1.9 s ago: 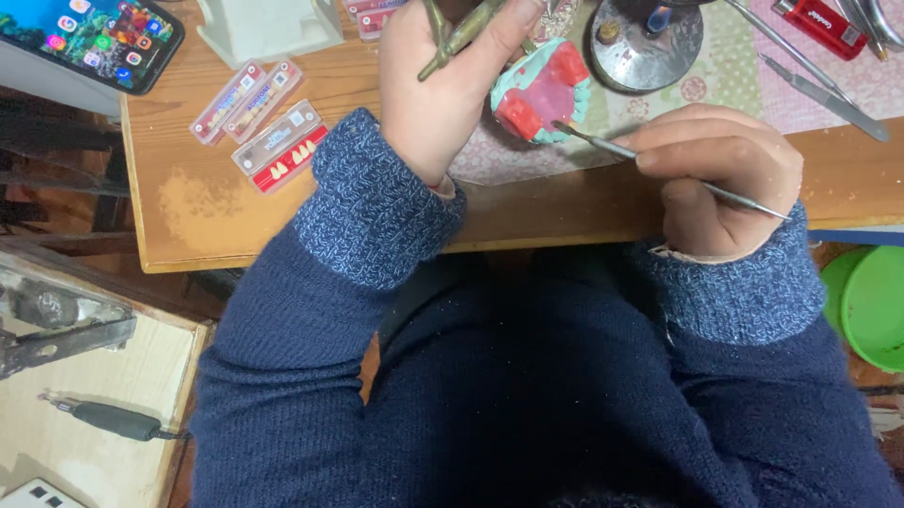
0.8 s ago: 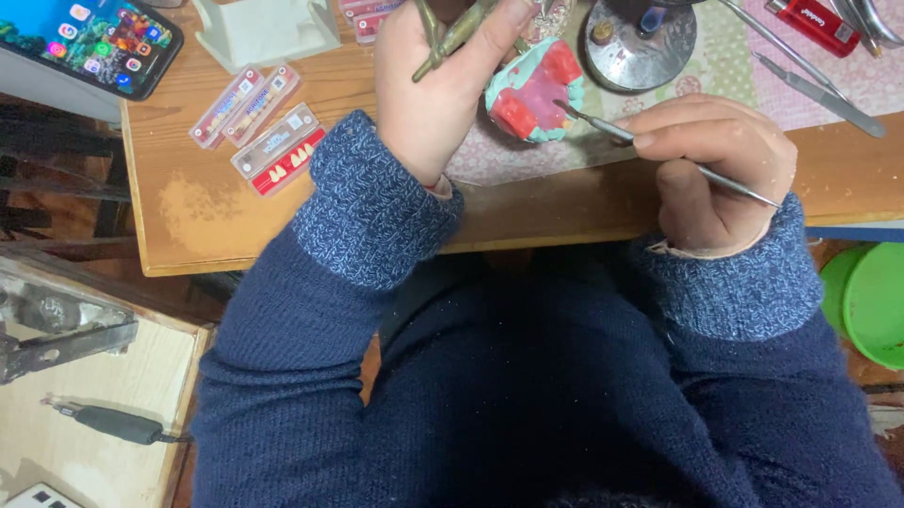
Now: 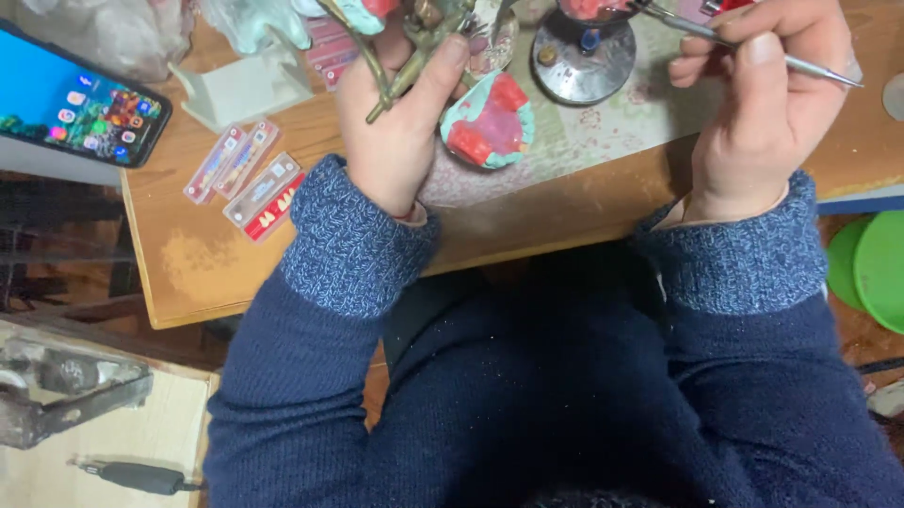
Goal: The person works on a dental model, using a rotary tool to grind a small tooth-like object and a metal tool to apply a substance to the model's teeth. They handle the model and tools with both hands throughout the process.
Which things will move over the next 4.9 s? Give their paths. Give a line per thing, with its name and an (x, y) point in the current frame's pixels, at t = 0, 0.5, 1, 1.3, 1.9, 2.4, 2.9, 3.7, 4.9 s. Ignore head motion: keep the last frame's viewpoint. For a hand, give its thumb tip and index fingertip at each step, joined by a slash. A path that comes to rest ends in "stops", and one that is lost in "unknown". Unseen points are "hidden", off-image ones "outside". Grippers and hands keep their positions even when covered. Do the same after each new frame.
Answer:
metal articulator with dental models: (441, 56) (404, 59) (347, 134) (335, 160) (344, 176) (245, 193) (206, 235) (286, 202) (415, 156)
metal wax spatula: (749, 45) (693, 34) (701, 48) (690, 44) (672, 37) (651, 73) (683, 79) stops
round metal alcohol burner: (583, 58) (583, 58) (555, 58) (565, 67) (579, 73) stops
left hand: (457, 50)/(462, 37) (424, 64)/(415, 21) (334, 124)/(377, 110) (315, 151)/(357, 154) (329, 159)/(346, 170) (222, 180)/(250, 158) (179, 224)/(229, 212) (265, 190)/(288, 180) (351, 175)/(377, 145)
right hand: (765, 34)/(737, 49) outside (549, 105)/outside (564, 112)/(612, 23) (703, 66)/(700, 62) (654, 113)/(667, 109) (368, 240)/(371, 125) (624, 210)/(653, 137) (480, 229)/(503, 74)

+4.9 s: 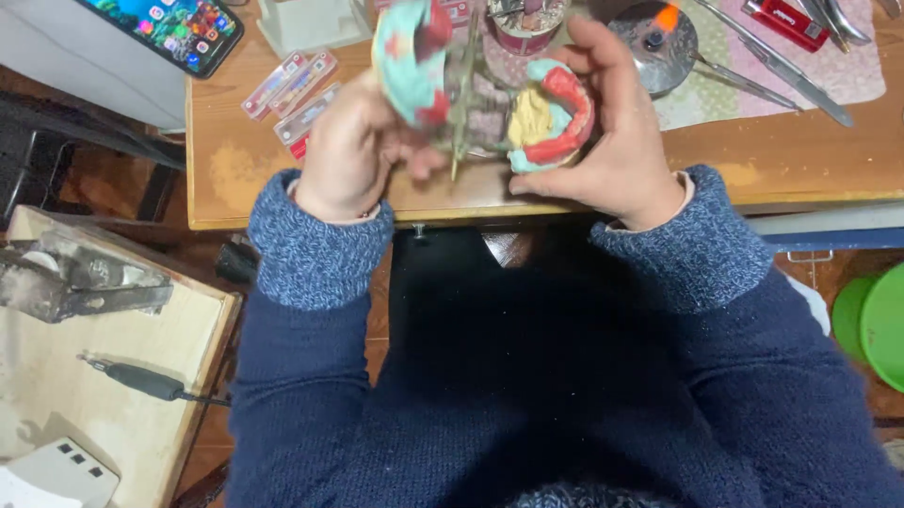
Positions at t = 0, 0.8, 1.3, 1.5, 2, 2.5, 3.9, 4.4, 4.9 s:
metal articulator with dental models: (473, 102) (472, 97) (469, 97) (470, 99) (478, 83) (477, 95) (473, 107) (468, 116) (467, 116)
metal wax spatula: (746, 83) (746, 83) (746, 83) (746, 83) (746, 83) (767, 90) (619, 213) (586, 224) (569, 227)
left hand: (409, 105)/(438, 85) (451, 80)/(454, 52) (460, 92)/(453, 61) (464, 94)/(448, 59) (468, 101)/(428, 26) (447, 145)/(369, 76) (531, 169)/(533, 139) (521, 177)/(526, 147) (522, 177)/(528, 145)
right hand: (516, 192)/(577, 37) (500, 183)/(566, 36) (506, 183)/(569, 40) (509, 182)/(569, 42) (578, 152)/(627, 75) (798, 127)/(789, 126) (598, 203)/(605, 205) (559, 219)/(585, 215) (547, 221)/(570, 229)

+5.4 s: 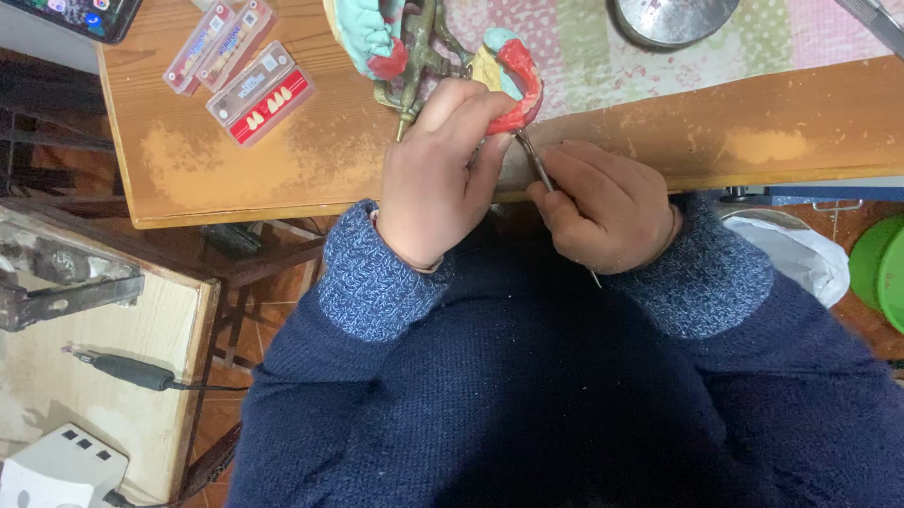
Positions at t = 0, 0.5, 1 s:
metal wax spatula: (557, 202) (553, 202) (598, 116)
right hand: (532, 188)/(557, 198) (524, 184)/(546, 186) (534, 120)/(574, 117)

